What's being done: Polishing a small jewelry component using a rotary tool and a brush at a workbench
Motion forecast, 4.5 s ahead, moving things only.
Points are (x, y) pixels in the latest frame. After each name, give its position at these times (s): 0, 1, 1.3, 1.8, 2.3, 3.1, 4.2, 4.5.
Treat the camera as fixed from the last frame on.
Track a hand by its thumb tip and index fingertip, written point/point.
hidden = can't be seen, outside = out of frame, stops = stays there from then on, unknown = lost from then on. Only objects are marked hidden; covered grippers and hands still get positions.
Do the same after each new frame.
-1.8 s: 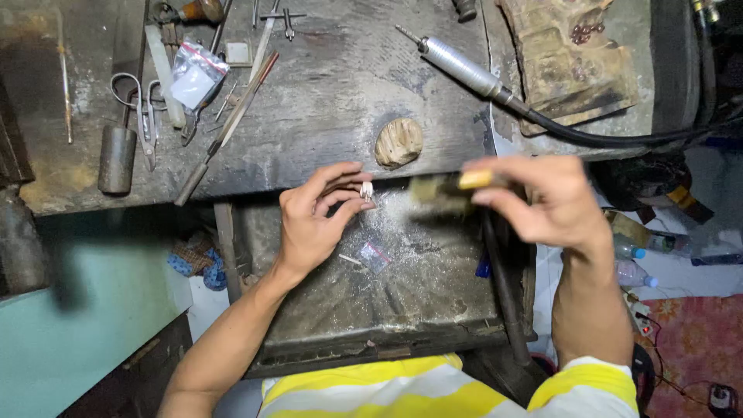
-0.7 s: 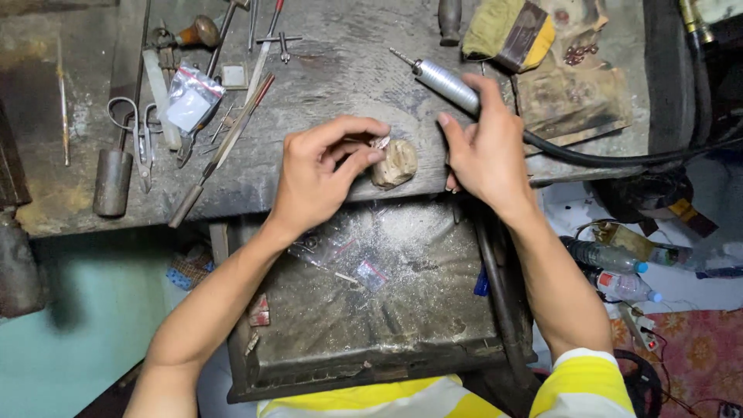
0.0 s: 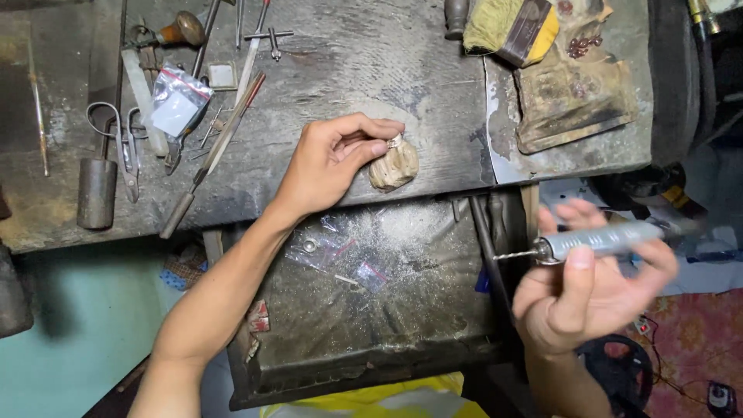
silver rotary tool handpiece: (598, 242) (489, 164) (487, 164) (482, 166) (487, 166) (486, 167) (480, 170) (492, 172)
left hand: (385, 148)/(393, 138) (388, 149)/(390, 143) (388, 149)/(390, 142) (389, 147)/(390, 143) (386, 150)/(391, 143) (387, 151)/(388, 145) (386, 149)/(377, 152) (384, 152)/(383, 152)
right hand: (576, 252)/(635, 239) (466, 159)/(516, 151) (463, 158)/(512, 148) (457, 164)/(507, 153) (463, 161)/(516, 152) (460, 160)/(515, 151) (436, 157)/(452, 148) (453, 156)/(465, 149)

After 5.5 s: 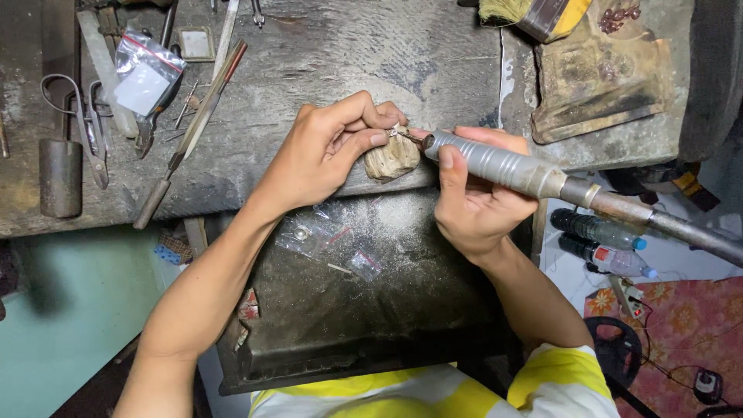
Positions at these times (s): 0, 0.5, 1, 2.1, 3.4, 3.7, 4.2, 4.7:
right hand: (451, 146)/(473, 136) (444, 144)/(462, 135) (441, 146)/(460, 132) (443, 150)/(462, 134) (466, 155)/(486, 139) (457, 155)/(482, 139) (443, 150)/(469, 137) (435, 151)/(465, 134)

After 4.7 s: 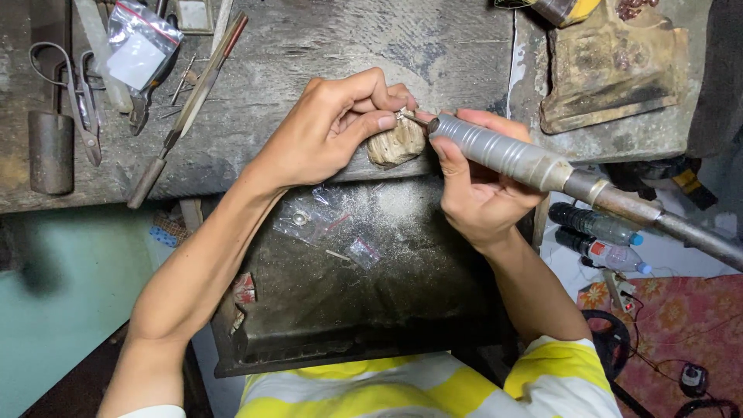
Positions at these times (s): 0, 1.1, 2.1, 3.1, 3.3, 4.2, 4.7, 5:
right hand: (442, 136)/(474, 120) (477, 145)/(495, 127) (462, 130)/(491, 116) (438, 132)/(472, 118) (439, 134)/(472, 118) (454, 142)/(480, 127) (435, 139)/(469, 121) (437, 137)/(473, 117)

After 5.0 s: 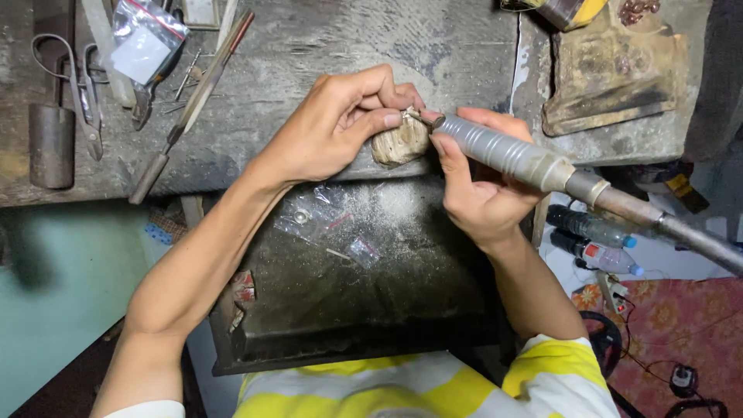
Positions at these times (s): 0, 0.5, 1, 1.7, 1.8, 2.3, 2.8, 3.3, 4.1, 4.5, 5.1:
small silver jewelry piece: (409, 114) (410, 114) (408, 113) (409, 114) (409, 113) (409, 110) (391, 91) (389, 91) (402, 101) stops
silver rotary tool handpiece: (502, 152) (499, 156) (506, 162) (496, 155) (495, 155) (547, 159) (543, 150) (533, 138) (539, 124) (518, 133) (516, 130)
left hand: (403, 117)/(388, 120) (404, 117)/(387, 120) (401, 117)/(389, 119) (402, 119)/(389, 119) (400, 118)/(389, 118) (397, 113)/(409, 105) (381, 81)/(394, 79) (381, 78)/(384, 89) (400, 114)/(405, 79) (400, 113)/(405, 89) (399, 113)/(405, 97)
right hand: (443, 136)/(478, 118) (440, 140)/(468, 119) (452, 142)/(478, 125) (438, 141)/(465, 119) (436, 142)/(462, 120) (504, 139)/(527, 118) (505, 134)/(526, 117) (499, 126)/(506, 111) (525, 118)/(542, 103) (499, 129)/(509, 115) (496, 124)/(508, 115)

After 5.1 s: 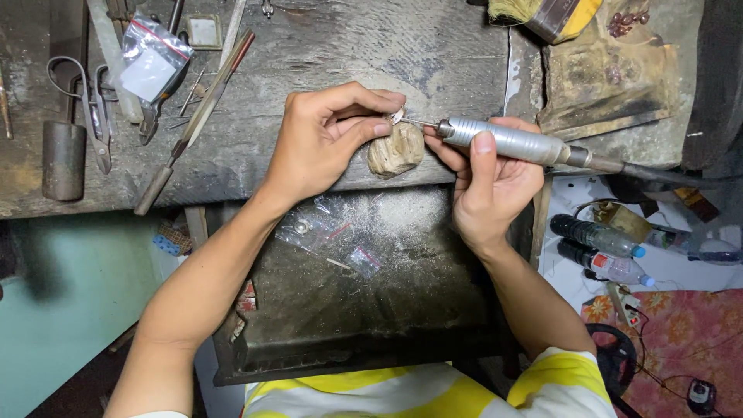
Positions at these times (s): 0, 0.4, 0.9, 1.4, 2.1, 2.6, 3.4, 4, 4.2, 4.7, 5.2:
silver rotary tool handpiece: (504, 140) (504, 141) (502, 142) (503, 142) (505, 161) (498, 156) (491, 160) (517, 165) (521, 164) (524, 162) (523, 147)
left hand: (390, 126)/(395, 110) (392, 127)/(394, 109) (390, 126)/(394, 108) (390, 126)/(394, 108) (394, 129)/(401, 106) (395, 130)/(395, 123) (393, 129)/(393, 124) (385, 121)/(397, 115) (387, 127)/(396, 122) (383, 128)/(396, 121) (388, 124)/(384, 94)
right hand: (484, 135)/(497, 126) (483, 137)/(496, 127) (481, 136)/(494, 129) (483, 136)/(494, 128) (469, 151)/(509, 138) (461, 145)/(502, 131) (447, 146)/(475, 131) (486, 155)/(507, 139) (492, 154)/(509, 137) (495, 150)/(515, 135) (498, 139)/(511, 124)

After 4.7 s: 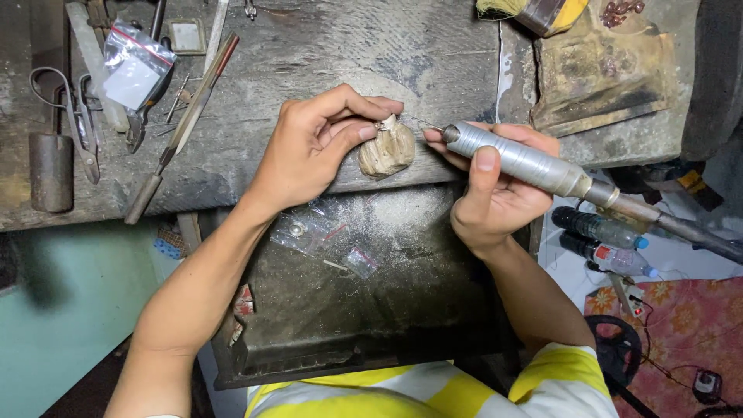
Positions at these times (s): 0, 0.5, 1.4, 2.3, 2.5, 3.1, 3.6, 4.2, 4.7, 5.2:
silver rotary tool handpiece: (515, 160) (515, 145) (497, 161) (495, 157) (494, 156) (494, 157) (494, 158) (494, 160) (489, 158) (489, 156)
left hand: (372, 129)/(384, 121) (376, 125)/(371, 95) (380, 134)/(388, 116) (378, 134)/(385, 123) (379, 134)/(384, 123) (378, 135)/(383, 125) (379, 134)/(384, 123) (379, 135)/(382, 127) (382, 134)/(374, 136) (381, 133)/(373, 135)
right hand: (486, 149)/(506, 132) (489, 138)/(502, 121) (460, 153)/(482, 131) (457, 148)/(479, 130) (456, 150)/(481, 129) (459, 150)/(481, 131) (458, 150)/(480, 129) (452, 147)/(478, 131) (435, 146)/(456, 128) (435, 144)/(459, 129)

